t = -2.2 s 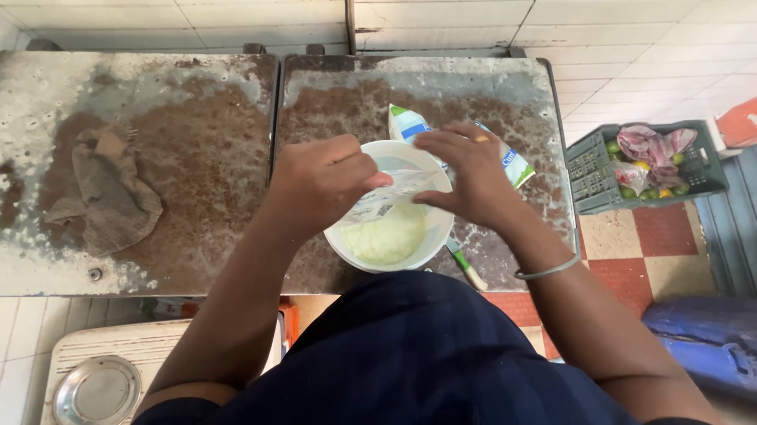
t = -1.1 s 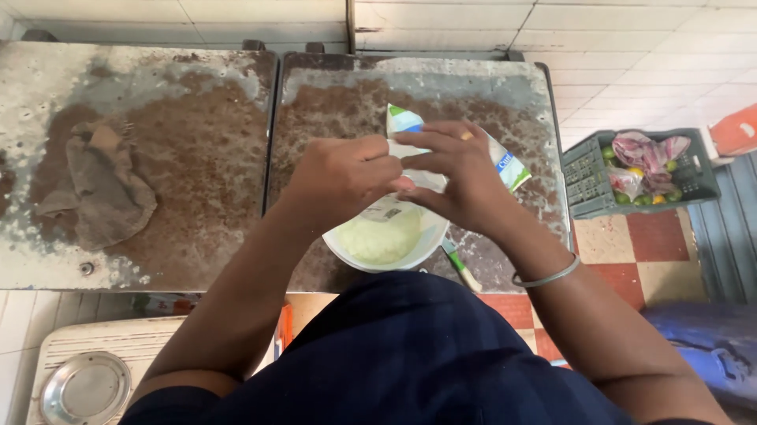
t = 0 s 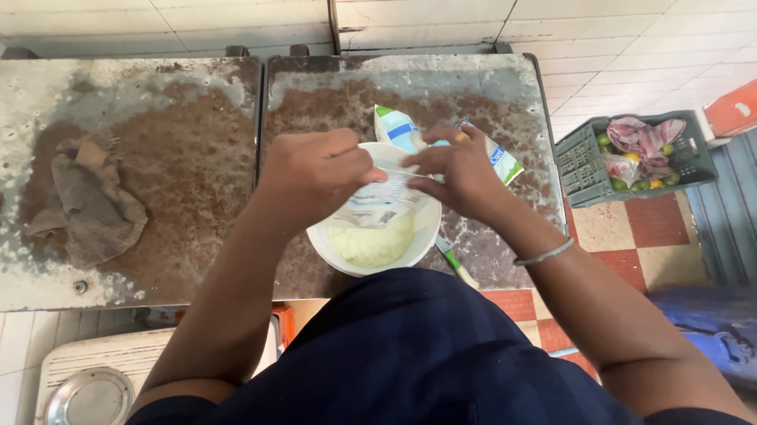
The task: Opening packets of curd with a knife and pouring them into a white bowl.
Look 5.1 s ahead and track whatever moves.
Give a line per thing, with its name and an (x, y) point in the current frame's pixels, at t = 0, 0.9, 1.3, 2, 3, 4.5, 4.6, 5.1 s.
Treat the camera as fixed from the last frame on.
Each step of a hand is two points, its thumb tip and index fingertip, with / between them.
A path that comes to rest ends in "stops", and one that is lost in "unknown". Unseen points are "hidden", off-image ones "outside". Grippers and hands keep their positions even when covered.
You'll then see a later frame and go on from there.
blue and white curd packet: (378, 198) (378, 190) (390, 182) (386, 187) (384, 202) (379, 205) stops
left hand: (390, 181)/(355, 176) (387, 177)/(362, 167) (385, 159)/(365, 161) (373, 147)/(361, 157) (396, 180)/(375, 180) (388, 194)/(357, 191) (390, 192)/(359, 189) (387, 192)/(361, 186)
right hand: (410, 191)/(412, 177) (401, 193)/(400, 162) (424, 189)/(426, 155) (400, 174)/(408, 173) (418, 197)/(422, 175) (415, 193)/(414, 171) (399, 197)/(399, 170) (399, 196)/(398, 175)

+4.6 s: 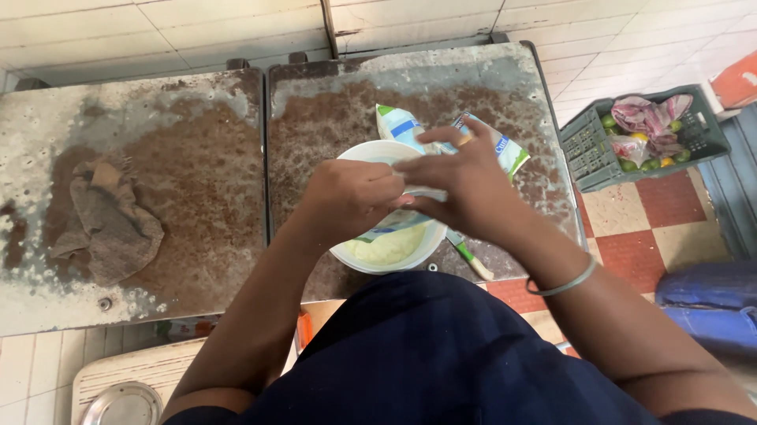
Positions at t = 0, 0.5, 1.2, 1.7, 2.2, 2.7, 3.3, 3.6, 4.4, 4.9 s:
blue and white curd packet: (396, 217) (394, 215) (393, 211) (382, 217) (385, 193) (394, 189) (386, 191) (389, 193) (408, 204) (416, 203)
left hand: (410, 201)/(379, 199) (407, 200)/(381, 196) (398, 202)/(369, 197) (393, 194)/(369, 191) (368, 176)/(363, 175) (398, 180)/(384, 158) (410, 159)/(410, 144) (418, 155)/(420, 147) (430, 174)/(459, 145) (442, 178)/(438, 161)
right hand: (418, 203)/(416, 176) (417, 202)/(415, 181) (420, 204)/(416, 187) (400, 210)/(398, 174) (431, 177)/(428, 164) (403, 169)/(399, 164) (414, 172)/(409, 154) (416, 164)/(410, 152) (426, 186)/(420, 173) (442, 184)/(445, 166)

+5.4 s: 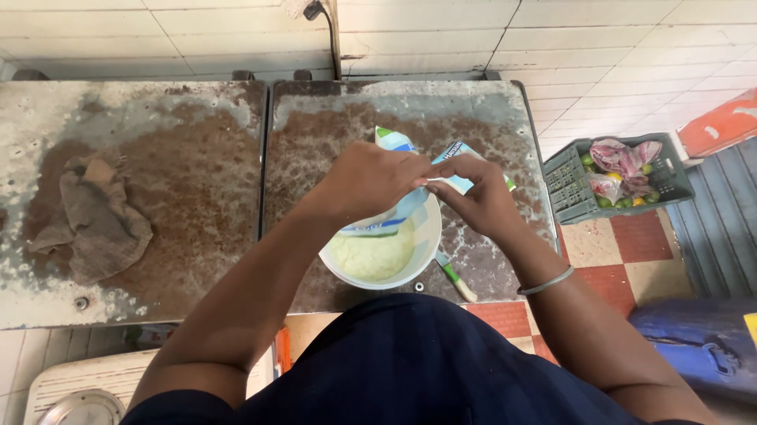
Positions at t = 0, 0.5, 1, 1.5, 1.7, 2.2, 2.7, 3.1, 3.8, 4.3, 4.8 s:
blue and white curd packet: (393, 213) (387, 210) (370, 217) (369, 220) (371, 216) (368, 214) (370, 212) (364, 213) (373, 221) (368, 189) (383, 185)
left hand: (425, 185)/(420, 175) (416, 199)/(406, 183) (420, 188)/(410, 176) (431, 204)/(417, 183) (429, 205)/(425, 184) (426, 195)/(428, 178) (426, 196)/(423, 182) (425, 200)/(412, 182) (434, 201)/(420, 182) (369, 185)/(342, 135) (375, 177)/(382, 164)
right hand: (427, 190)/(432, 180) (409, 193)/(405, 180) (406, 214)/(412, 206) (387, 215)/(393, 201) (391, 206)/(391, 195) (405, 202)/(399, 195) (397, 208)/(395, 196) (388, 220)/(398, 213) (381, 208)/(379, 193) (373, 203)/(371, 179) (386, 197)/(388, 183)

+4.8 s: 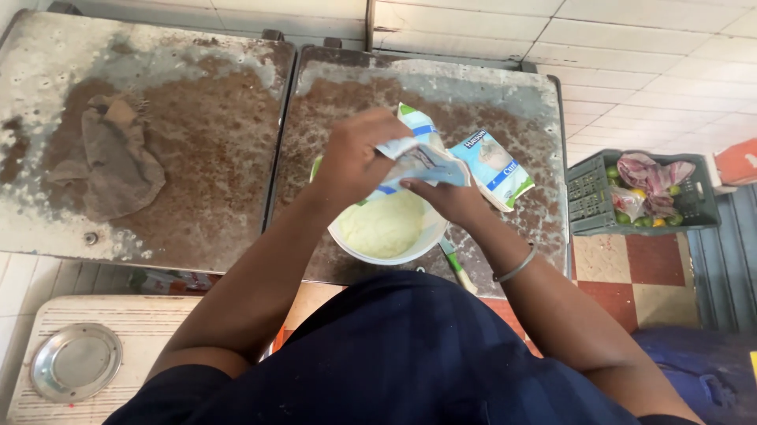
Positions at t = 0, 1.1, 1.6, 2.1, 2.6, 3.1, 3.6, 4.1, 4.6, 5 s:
blue and white curd packet: (408, 165) (425, 164) (405, 186) (438, 172) (436, 174) (434, 176) (411, 181) (436, 179) (459, 187) (460, 166)
left hand: (404, 154)/(413, 142) (445, 163)/(448, 142) (430, 167)/(459, 142) (436, 178)/(443, 165) (465, 168)/(451, 163) (465, 168)/(450, 162) (465, 162)/(447, 147) (472, 166)/(454, 153) (488, 187)/(461, 172) (450, 180)/(454, 140)
right hand: (408, 179)/(411, 165) (417, 183)/(427, 174) (419, 182)/(416, 172) (417, 191)/(417, 185) (409, 192)/(407, 177) (402, 194)/(400, 171) (413, 184)/(418, 176) (406, 193)/(409, 172) (401, 203)/(397, 172) (415, 186)/(410, 171)

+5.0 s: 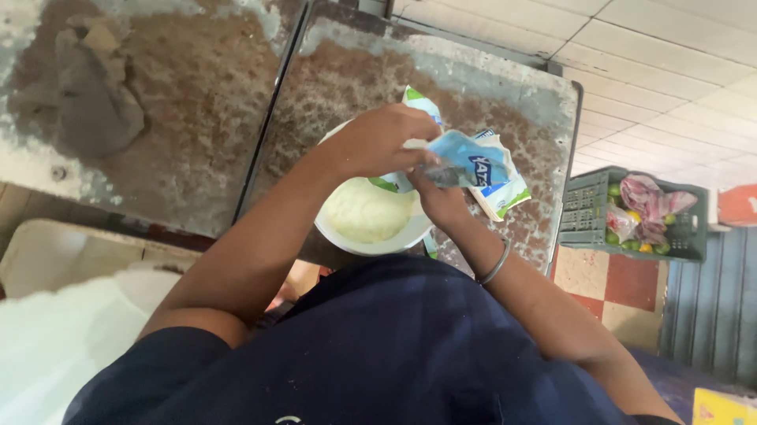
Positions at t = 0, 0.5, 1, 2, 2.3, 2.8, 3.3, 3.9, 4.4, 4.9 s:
blue and white curd packet: (455, 165) (457, 196) (465, 196) (457, 198) (474, 196) (464, 193) (451, 205) (440, 206) (447, 165) (435, 144)
left hand: (438, 179)/(451, 138) (456, 186)/(453, 176) (462, 185)/(453, 179) (429, 179)/(426, 171) (439, 180)/(438, 172) (432, 194)/(425, 181) (436, 201)/(437, 181) (423, 210)/(426, 180) (446, 188)/(448, 164) (440, 154)/(433, 177)
right hand: (408, 175)/(406, 158) (396, 178)/(395, 158) (397, 186)/(391, 163) (403, 188)/(401, 182) (399, 185)/(396, 176) (395, 183)/(396, 177) (392, 189)/(390, 179) (395, 195)/(400, 175) (400, 189)/(398, 167) (396, 189)/(390, 181)

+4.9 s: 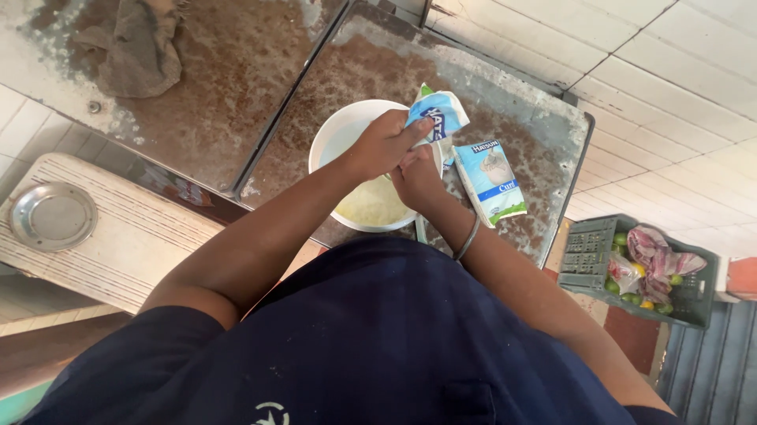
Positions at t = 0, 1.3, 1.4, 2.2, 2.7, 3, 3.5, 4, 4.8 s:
blue and white curd packet: (431, 124) (457, 131) (462, 154) (452, 221) (461, 240) (470, 246) (469, 245) (438, 129) (350, 127)
left hand: (431, 124)/(423, 149) (449, 121)/(445, 142) (452, 140)/(449, 149) (442, 223)/(455, 206) (455, 246)/(459, 232) (462, 249)/(480, 233) (455, 250)/(480, 229) (423, 158)/(440, 142) (353, 126)/(369, 131)
right hand: (390, 168)/(386, 160) (384, 162)/(382, 124) (385, 163)/(391, 118) (378, 170)/(365, 163) (370, 178)/(363, 144) (376, 170)/(365, 138) (385, 163)/(367, 134) (390, 152)/(391, 124) (437, 206)/(446, 162)

